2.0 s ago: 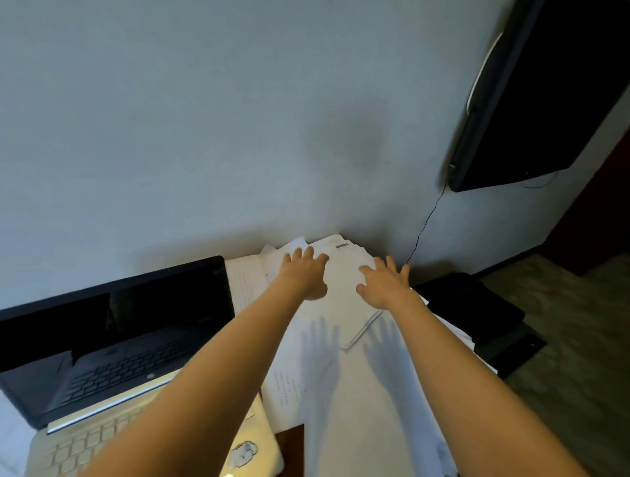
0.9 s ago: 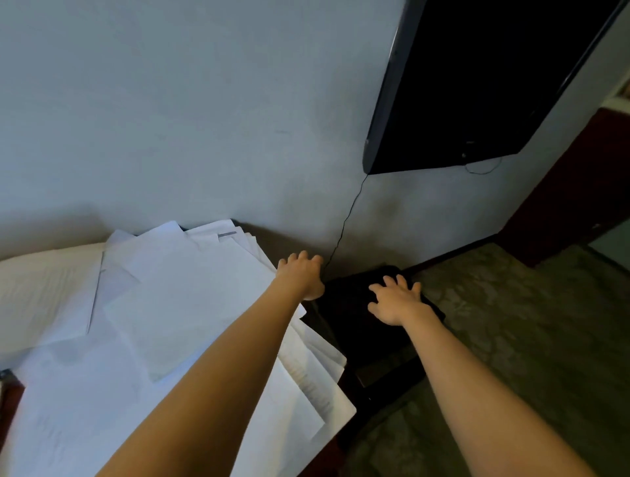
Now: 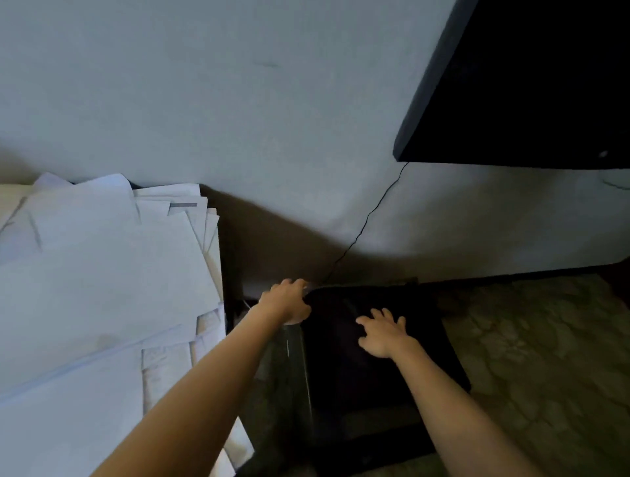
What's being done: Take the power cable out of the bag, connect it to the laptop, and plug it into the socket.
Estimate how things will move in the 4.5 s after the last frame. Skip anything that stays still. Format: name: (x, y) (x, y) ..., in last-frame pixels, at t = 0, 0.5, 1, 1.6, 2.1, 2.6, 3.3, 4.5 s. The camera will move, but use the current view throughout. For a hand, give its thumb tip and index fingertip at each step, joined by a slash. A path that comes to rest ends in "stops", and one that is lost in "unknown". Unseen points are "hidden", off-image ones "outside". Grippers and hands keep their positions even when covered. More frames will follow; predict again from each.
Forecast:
black laptop bag: (374, 352) (374, 352) (373, 343) (399, 310) (420, 330) (415, 327) (416, 332) (422, 328)
black power cable with adapter: hidden hidden hidden hidden hidden (371, 328) (360, 334) (386, 274)
left hand: (309, 306)/(305, 281) (315, 314)/(307, 295) (315, 309)/(304, 291) (328, 291)/(338, 271) (376, 301)/(362, 310) (361, 340)/(352, 289) (359, 348)/(349, 299) (412, 312)/(395, 292)
right hand: (361, 336)/(357, 314) (359, 300)/(354, 283) (350, 287)/(352, 286) (383, 278)/(387, 281) (418, 311)/(410, 310) (385, 350)/(379, 302) (371, 349)/(370, 344) (386, 290)/(389, 272)

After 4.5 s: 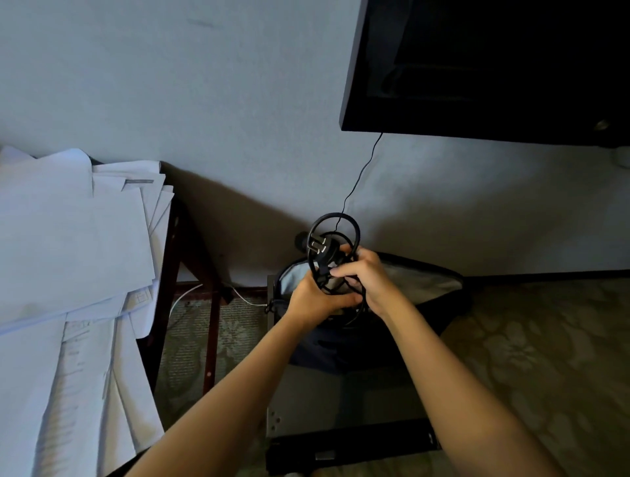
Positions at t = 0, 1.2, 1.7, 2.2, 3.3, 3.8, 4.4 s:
black laptop bag: (369, 317) (369, 317) (359, 317) (353, 358) (326, 340) stops
black power cable with adapter: (333, 258) (324, 252) (311, 229) (311, 241) (291, 158) (101, 156) outside
left hand: (358, 300)/(345, 279) (346, 274)/(335, 276) (334, 237)/(314, 248) (335, 252)/(319, 254) (316, 144)/(307, 151) (67, 121)/(61, 137) outside
right hand: (330, 275)/(332, 255) (353, 301)/(363, 283) (367, 298)/(362, 294) (353, 319)/(347, 310) (326, 226)/(339, 224) (197, 203)/(205, 197) outside

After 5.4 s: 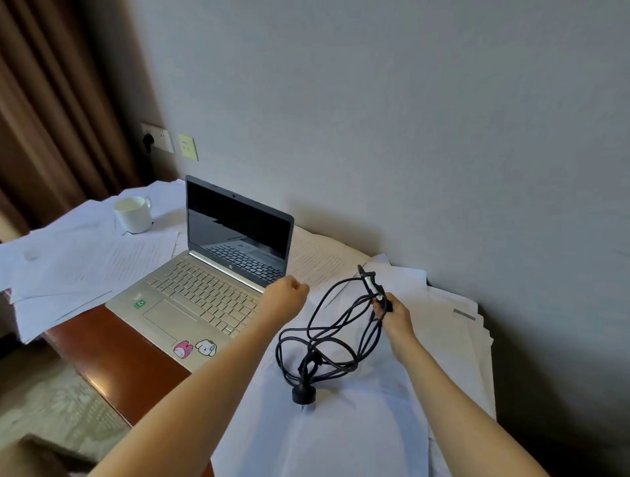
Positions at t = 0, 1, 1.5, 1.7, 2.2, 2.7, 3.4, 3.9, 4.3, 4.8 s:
black power cable with adapter: (335, 339) (344, 353) (350, 357) (350, 357) (341, 351) (337, 350) (363, 351) (363, 357) (362, 352) (361, 349)
left hand: (303, 281)/(301, 293) (336, 329)/(338, 336) (361, 344)/(366, 356) (344, 322)/(356, 324) (333, 300)/(344, 303) (311, 320)/(316, 327) (266, 304)/(273, 301) (260, 307)/(270, 305) (257, 302)/(272, 304) (259, 305)/(275, 304)
right hand: (375, 302)/(374, 305) (394, 316)/(390, 311) (387, 332)/(384, 326) (399, 337)/(401, 334) (334, 326)/(346, 298) (332, 294)/(346, 292) (297, 308)/(290, 319) (285, 313)/(284, 321) (277, 317)/(274, 327) (273, 306)/(276, 327)

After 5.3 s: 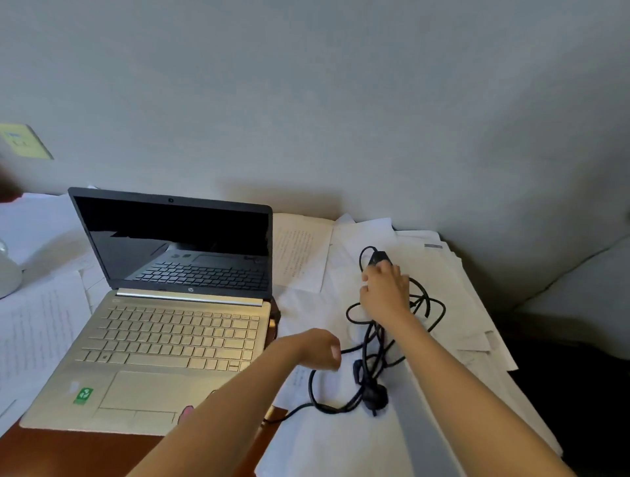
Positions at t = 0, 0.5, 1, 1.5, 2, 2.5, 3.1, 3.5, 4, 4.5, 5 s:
black power cable with adapter: (376, 334) (384, 326) (393, 323) (385, 303) (383, 291) (411, 227) (340, 140) (222, 108) (203, 118) (194, 150) (130, 149)
left hand: (336, 363)/(335, 361) (382, 368)/(352, 339) (361, 351)/(358, 356) (358, 294)/(370, 294) (354, 270)/(364, 262) (391, 225)/(402, 222) (354, 144)/(353, 148) (234, 105)/(237, 102) (205, 110)/(197, 111) (187, 134)/(197, 147) (123, 132)/(135, 142)
right hand: (367, 281)/(366, 271) (386, 286)/(408, 281) (407, 296)/(418, 309) (393, 285)/(413, 298) (391, 280)/(407, 293) (410, 209)/(422, 213) (340, 146)/(355, 117) (236, 127)/(241, 86) (275, 203)/(286, 190) (297, 209)/(292, 212) (246, 219)/(241, 221)

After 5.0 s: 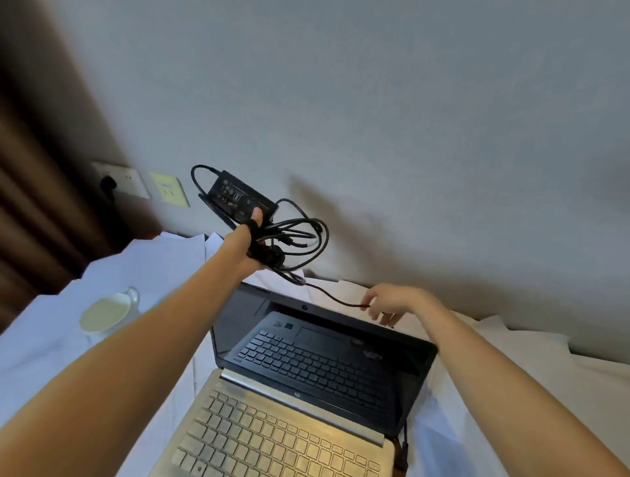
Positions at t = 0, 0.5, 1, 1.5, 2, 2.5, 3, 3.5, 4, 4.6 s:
black power cable with adapter: (264, 224) (207, 206) (187, 238) (198, 261) (196, 255) (192, 272) (192, 250) (177, 252) (164, 252) (154, 252)
left hand: (262, 209)/(272, 223) (205, 187)/(203, 204) (173, 236)/(171, 231) (186, 259)/(184, 262) (172, 252)/(167, 251) (213, 243)/(222, 238) (174, 204)/(172, 210) (119, 199)/(117, 199) (116, 203)/(115, 205) (90, 236)/(105, 227)
right hand: (371, 313)/(363, 310) (263, 287)/(269, 279) (228, 260)/(224, 259) (236, 271)/(223, 270) (250, 259)/(235, 252) (240, 260)/(237, 246) (237, 275)/(229, 263) (268, 275)/(261, 274) (203, 260)/(211, 254) (141, 262)/(146, 265)

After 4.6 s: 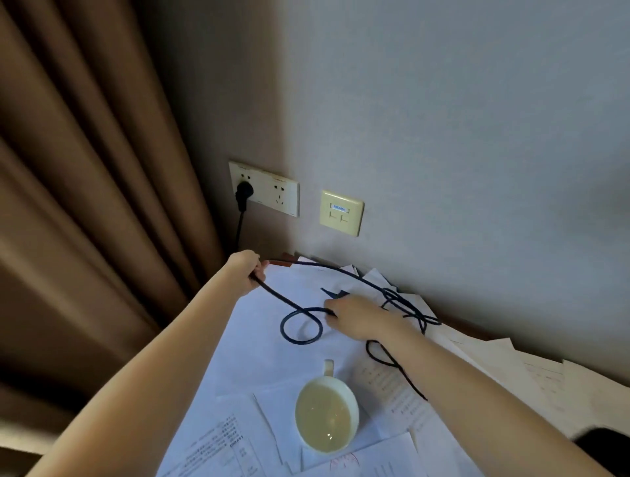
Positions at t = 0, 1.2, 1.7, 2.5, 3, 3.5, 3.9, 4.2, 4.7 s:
black power cable with adapter: (340, 303) (323, 288) (328, 279) (332, 279) (331, 291) (383, 318) (378, 316) (339, 280) (327, 267)
left hand: (254, 271)/(265, 257) (279, 232)/(287, 236) (266, 217)/(269, 228) (271, 211)/(273, 226) (271, 207)/(264, 209) (369, 330)/(386, 290) (369, 330)/(364, 305) (328, 296)/(324, 276) (304, 263)/(317, 241)
right hand: (326, 316)/(333, 321) (278, 226)/(278, 229) (270, 210)/(269, 219) (274, 206)/(276, 218) (292, 211)/(286, 214) (419, 288)/(416, 298) (382, 346)/(394, 345) (386, 290)/(387, 295) (392, 290)/(392, 286)

